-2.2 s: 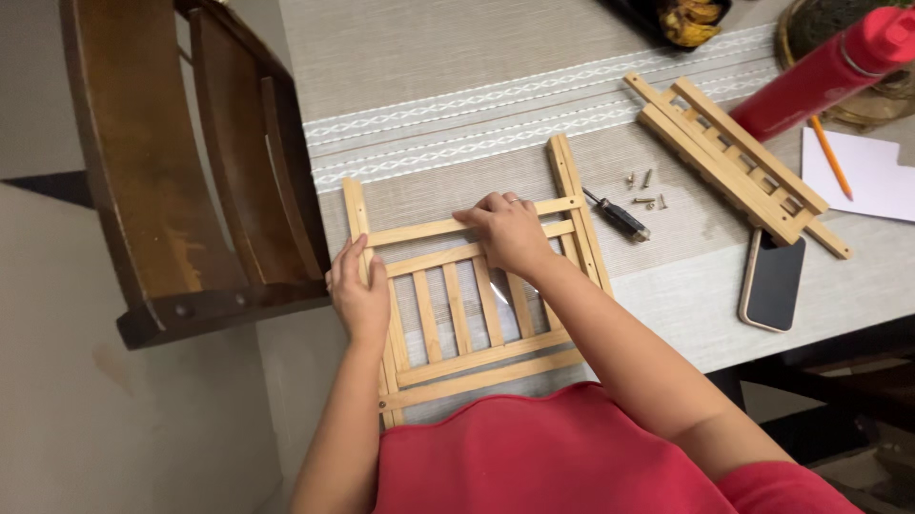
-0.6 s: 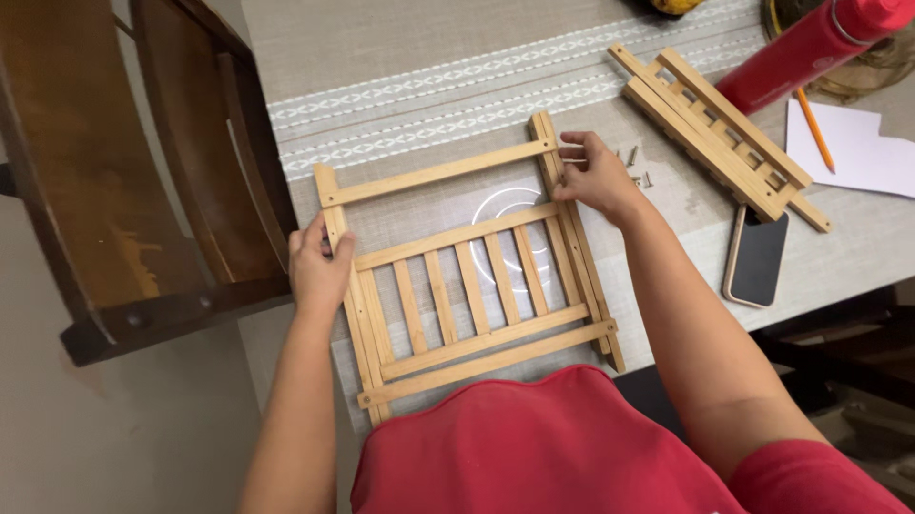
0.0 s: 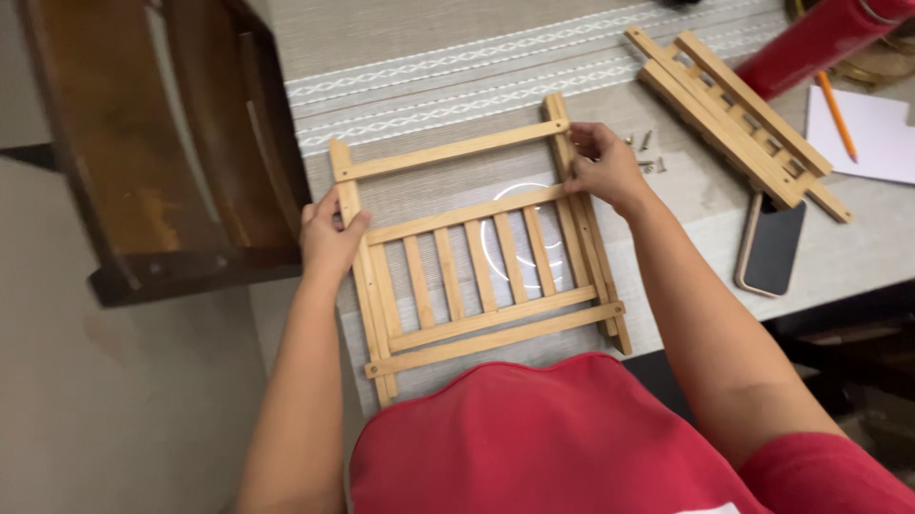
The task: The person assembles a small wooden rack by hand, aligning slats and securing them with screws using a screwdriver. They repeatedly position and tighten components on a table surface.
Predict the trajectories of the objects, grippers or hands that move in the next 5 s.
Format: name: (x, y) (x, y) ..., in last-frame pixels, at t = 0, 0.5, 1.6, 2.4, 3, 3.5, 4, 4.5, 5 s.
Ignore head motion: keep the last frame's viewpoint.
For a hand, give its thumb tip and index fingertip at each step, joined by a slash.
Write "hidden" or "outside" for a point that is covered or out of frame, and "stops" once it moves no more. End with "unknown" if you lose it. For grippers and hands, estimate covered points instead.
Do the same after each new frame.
left hand: (364, 216)/(338, 187) (363, 289)/(347, 267) (361, 278)/(349, 266) (331, 220)/(338, 228) (340, 214)/(344, 222) stops
right hand: (575, 160)/(572, 129) (588, 230)/(596, 206) (590, 226)/(596, 200) (593, 223)/(600, 197) (604, 188)/(608, 168) (493, 162)/(466, 132) (518, 168)/(483, 146) (510, 162)/(478, 143) (510, 163)/(474, 145)

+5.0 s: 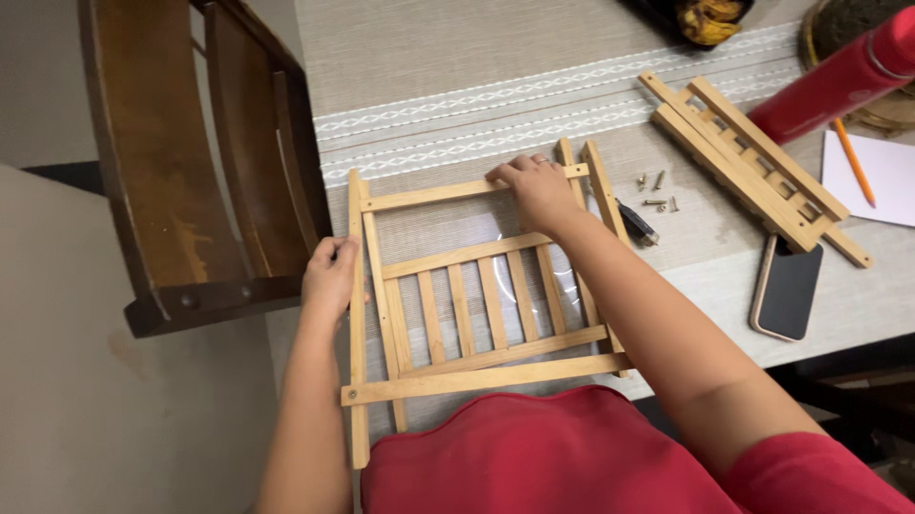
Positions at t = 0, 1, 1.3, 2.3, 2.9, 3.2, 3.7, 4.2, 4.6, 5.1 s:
single wooden slat with end holes: (475, 187) (476, 197) (476, 186) (473, 188) (473, 186) (473, 186) (473, 186) (473, 186) (455, 190) (459, 185)
small metal screw: (673, 204) (673, 204) (673, 204) (673, 204) (673, 204) (673, 204) (697, 208) (686, 191) (585, 170) (578, 172)
left hand: (355, 236)/(360, 248) (363, 248)/(355, 244) (366, 251)/(354, 224) (380, 243)/(359, 212) (380, 241)/(352, 208) (378, 245)/(352, 211) (383, 247)/(350, 215) (483, 223)/(484, 196) (535, 186)/(535, 167) (538, 179)/(538, 164)
right hand: (524, 195)/(490, 177) (530, 217)/(495, 190) (517, 203)/(491, 181) (516, 197)/(487, 181) (635, 209)/(635, 183) (606, 219)/(595, 207) (687, 216)/(686, 203) (686, 196)/(693, 195) (587, 168)/(589, 169) (586, 167)/(589, 168)

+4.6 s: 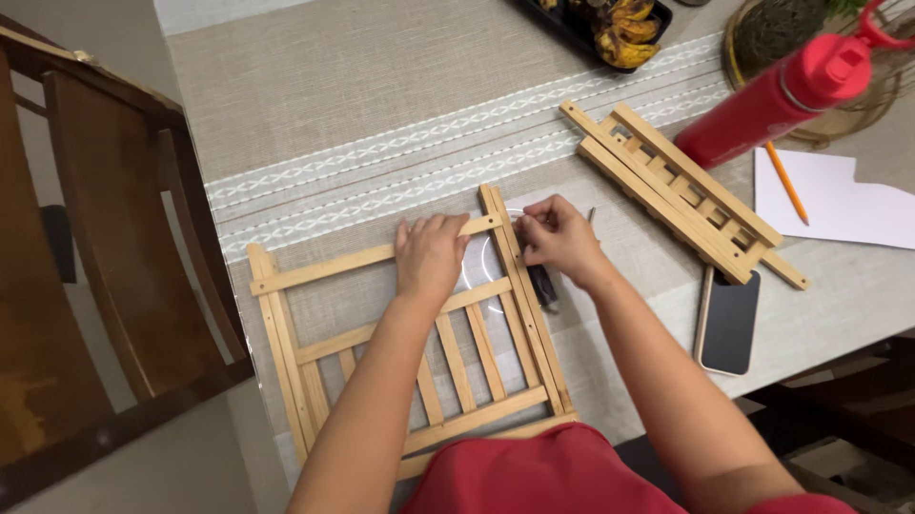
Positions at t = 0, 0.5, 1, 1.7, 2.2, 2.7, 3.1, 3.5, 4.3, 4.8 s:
black-handled screwdriver: (539, 276) (539, 276) (539, 276) (539, 276) (539, 276) (529, 272) (571, 209) (525, 211) (496, 194) (496, 195)
small metal screw: (520, 217) (514, 219) (509, 215) (492, 212) (489, 212) (490, 216) (492, 215) (491, 215) hidden hidden
left hand: (467, 239)/(466, 217) (469, 233)/(469, 214) (468, 229)/(469, 210) (470, 227)/(472, 207) (478, 229)/(478, 204) (491, 221)/(490, 212) stops
right hand: (522, 217)/(525, 216) (522, 214)/(526, 213) (516, 219)/(520, 216) (495, 217)/(492, 208) (497, 216)/(491, 207) (532, 299)/(529, 251) (586, 229)/(574, 201) (544, 226)/(520, 203) (487, 203)/(503, 175) (481, 201)/(522, 190)

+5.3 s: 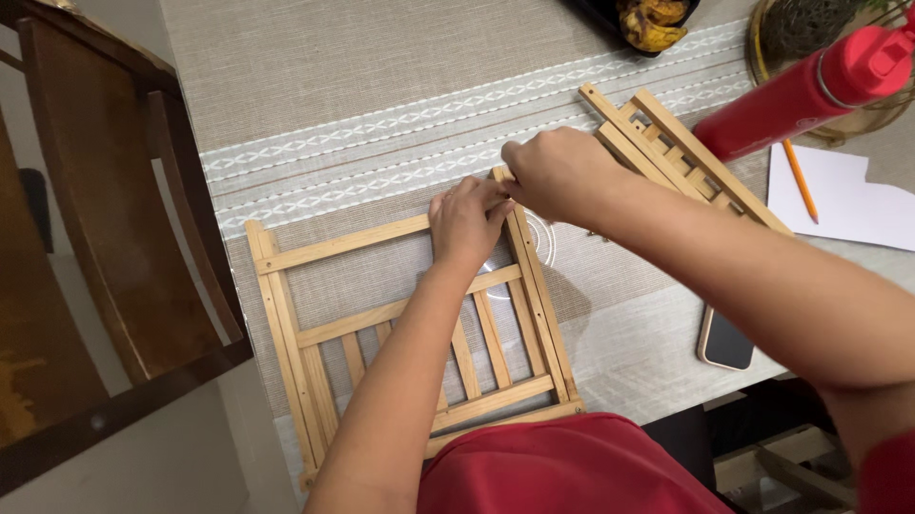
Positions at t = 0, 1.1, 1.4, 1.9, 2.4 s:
black-handled screwdriver: (516, 183) (524, 179) (522, 180) (522, 174) (532, 174)
left hand: (512, 205)/(504, 194) (528, 193)/(535, 174) (539, 197)/(527, 173) (533, 200)/(529, 177) (538, 201)/(539, 177)
right hand: (506, 191)/(532, 170) (534, 180)/(534, 165) (517, 164)/(543, 157) (531, 186)/(543, 160) (547, 185)/(543, 157)

